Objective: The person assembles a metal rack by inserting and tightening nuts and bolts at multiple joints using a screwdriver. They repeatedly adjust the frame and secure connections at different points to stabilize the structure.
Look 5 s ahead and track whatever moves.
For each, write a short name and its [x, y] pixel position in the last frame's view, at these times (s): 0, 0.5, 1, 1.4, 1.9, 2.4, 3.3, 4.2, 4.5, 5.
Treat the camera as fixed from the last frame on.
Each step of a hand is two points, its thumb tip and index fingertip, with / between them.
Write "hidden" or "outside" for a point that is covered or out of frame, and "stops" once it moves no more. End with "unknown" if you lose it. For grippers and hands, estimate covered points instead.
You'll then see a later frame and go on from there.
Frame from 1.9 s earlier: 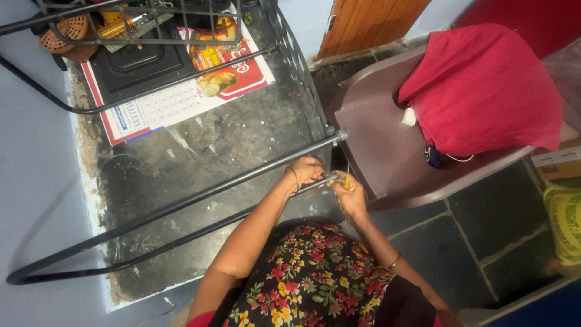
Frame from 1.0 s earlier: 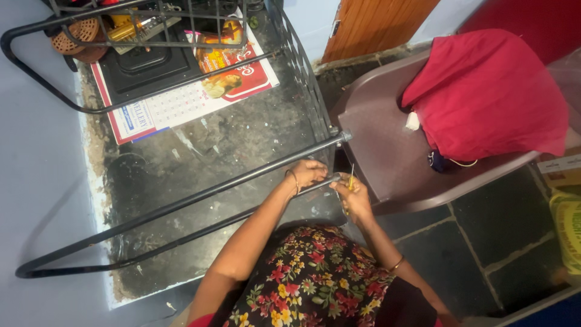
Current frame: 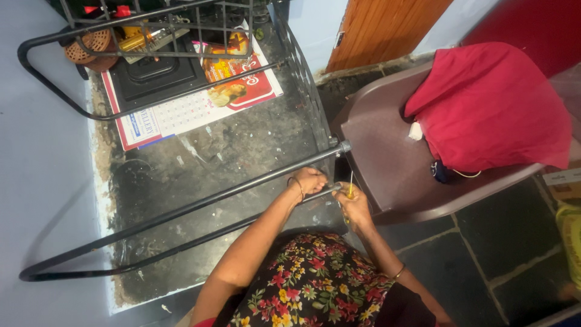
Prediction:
yellow-handled screwdriver: [350, 196] [352, 196] [336, 203] [279, 187] [222, 121] stops
left hand: [327, 179]/[326, 179] [315, 187]/[313, 181] [325, 229]/[323, 213] [274, 208]/[278, 197] [216, 132]/[217, 135] [271, 136]/[273, 133] [340, 143]/[346, 141] [338, 145]/[344, 143] stops
right hand: [334, 194]/[336, 186] [344, 192]/[343, 183] [335, 200]/[332, 197] [330, 196]/[325, 186] [351, 180]/[347, 173] [347, 174]/[346, 168] [353, 162]/[357, 161] [352, 165]/[356, 160] [348, 162]/[353, 159] [345, 161]/[351, 159]

